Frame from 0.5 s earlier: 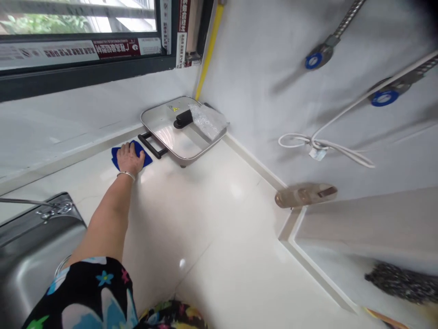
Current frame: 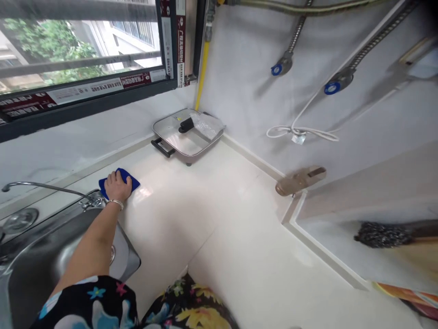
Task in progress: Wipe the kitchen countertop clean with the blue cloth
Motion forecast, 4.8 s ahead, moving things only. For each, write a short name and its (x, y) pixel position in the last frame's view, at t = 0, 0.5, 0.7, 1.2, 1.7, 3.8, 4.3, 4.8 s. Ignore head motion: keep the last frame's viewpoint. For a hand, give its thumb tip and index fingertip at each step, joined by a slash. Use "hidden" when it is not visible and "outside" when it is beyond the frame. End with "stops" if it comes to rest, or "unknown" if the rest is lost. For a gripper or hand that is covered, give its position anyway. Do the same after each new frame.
blue cloth: (118, 185) (134, 217) (146, 231) (177, 255) (201, 250) (259, 178) (261, 182) (261, 202)
left hand: (129, 177)/(118, 171) (146, 214)/(139, 201) (158, 231)/(155, 212) (181, 273)/(195, 249) (206, 265)/(222, 246) (271, 184)/(273, 174) (274, 188)/(276, 179) (273, 210)/(278, 199)

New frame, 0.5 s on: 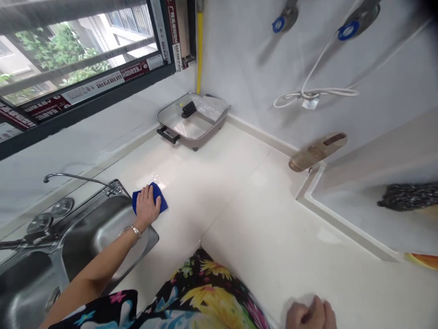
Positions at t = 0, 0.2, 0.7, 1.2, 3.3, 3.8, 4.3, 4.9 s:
blue cloth: (149, 200) (160, 211) (189, 230) (211, 226) (269, 156) (272, 159) (271, 179) (268, 202)
left hand: (159, 197)/(152, 186) (171, 211)/(166, 195) (194, 245)/(205, 224) (217, 238)/(231, 221) (282, 160)/(285, 150) (286, 164)/(288, 155) (285, 186)/(291, 174) (282, 212)/(290, 199)

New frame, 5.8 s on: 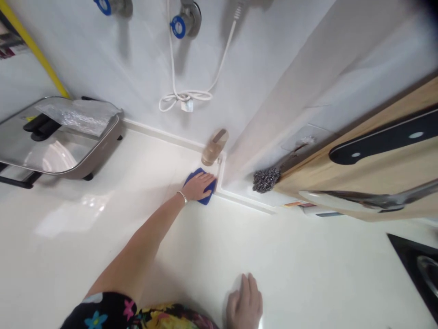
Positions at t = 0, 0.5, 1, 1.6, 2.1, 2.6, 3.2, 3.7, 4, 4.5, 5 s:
blue cloth: (201, 186) (203, 177) (198, 191) (203, 220) (223, 217) (246, 224) (256, 225) (225, 243) (210, 265) (205, 282) (215, 302)
left hand: (211, 190)/(215, 178) (214, 180)/(217, 169) (210, 194)/(211, 180) (217, 224)/(218, 207) (236, 225)/(239, 209) (261, 233)/(264, 218) (271, 236)/(275, 222) (239, 255)/(246, 237) (224, 278)/(232, 257) (201, 257)/(210, 242) (177, 236)/(181, 221)
right hand: (237, 293)/(245, 277) (237, 294)/(245, 278) (238, 293)/(244, 277) (238, 293)/(244, 278) (238, 292)/(244, 277) (239, 291)/(245, 274) (240, 290)/(246, 273) (246, 299)/(255, 284) (246, 300)/(251, 284) (217, 286)/(220, 267) (205, 296)/(206, 271)

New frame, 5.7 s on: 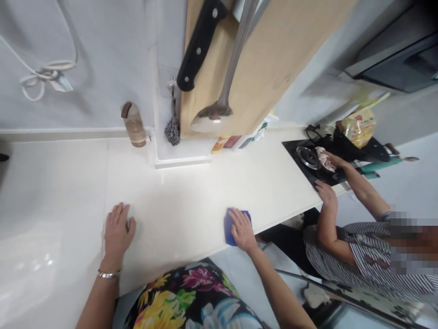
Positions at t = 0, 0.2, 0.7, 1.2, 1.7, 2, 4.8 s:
blue cloth: (238, 228) (253, 213) (261, 177) (241, 163) (213, 193) (197, 217) (165, 225)
left hand: (133, 219)/(130, 205) (134, 217)/(129, 203) (135, 217)/(129, 199) (134, 218)/(129, 200) (151, 216)/(148, 203) (192, 236)/(195, 219) (183, 218)/(165, 209)
right hand: (234, 226)/(229, 212) (248, 212)/(246, 200) (257, 174)/(259, 167) (238, 160)/(241, 154) (208, 191)/(207, 180) (190, 220)/(188, 205) unknown

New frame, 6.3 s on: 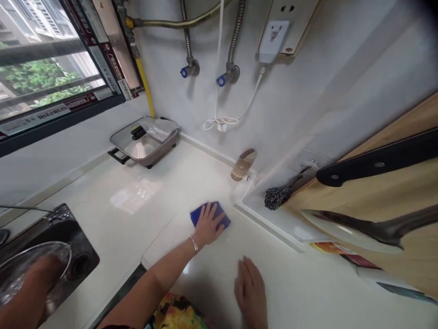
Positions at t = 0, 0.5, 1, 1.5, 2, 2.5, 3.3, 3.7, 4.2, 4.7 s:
blue cloth: (210, 218) (215, 190) (212, 167) (216, 181) (215, 212) (245, 283) (315, 319) (376, 325) (340, 273) (298, 317)
left hand: (223, 227)/(225, 214) (227, 191)/(225, 182) (224, 167)/(220, 160) (227, 187)/(228, 179) (224, 223)/(231, 213) (253, 319)/(270, 302) (232, 253)/(239, 256) (234, 252)/(240, 255) (234, 252)/(238, 254) (233, 250)/(237, 252)
right hand: (241, 281)/(242, 264) (245, 282)/(242, 262) (245, 280)/(241, 260) (245, 278)/(240, 258) (245, 278)/(242, 259) (282, 311)/(283, 294) (303, 305)/(315, 292) (369, 308)/(389, 310) (330, 260)/(346, 260) (281, 305)/(296, 289)

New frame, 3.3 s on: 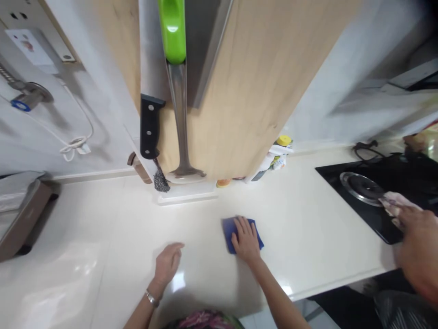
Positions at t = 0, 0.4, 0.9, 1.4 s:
blue cloth: (242, 236) (263, 207) (240, 196) (235, 245)
right hand: (235, 234)/(235, 220) (256, 202)/(262, 195) (232, 193)/(238, 186) (226, 248)/(226, 229)

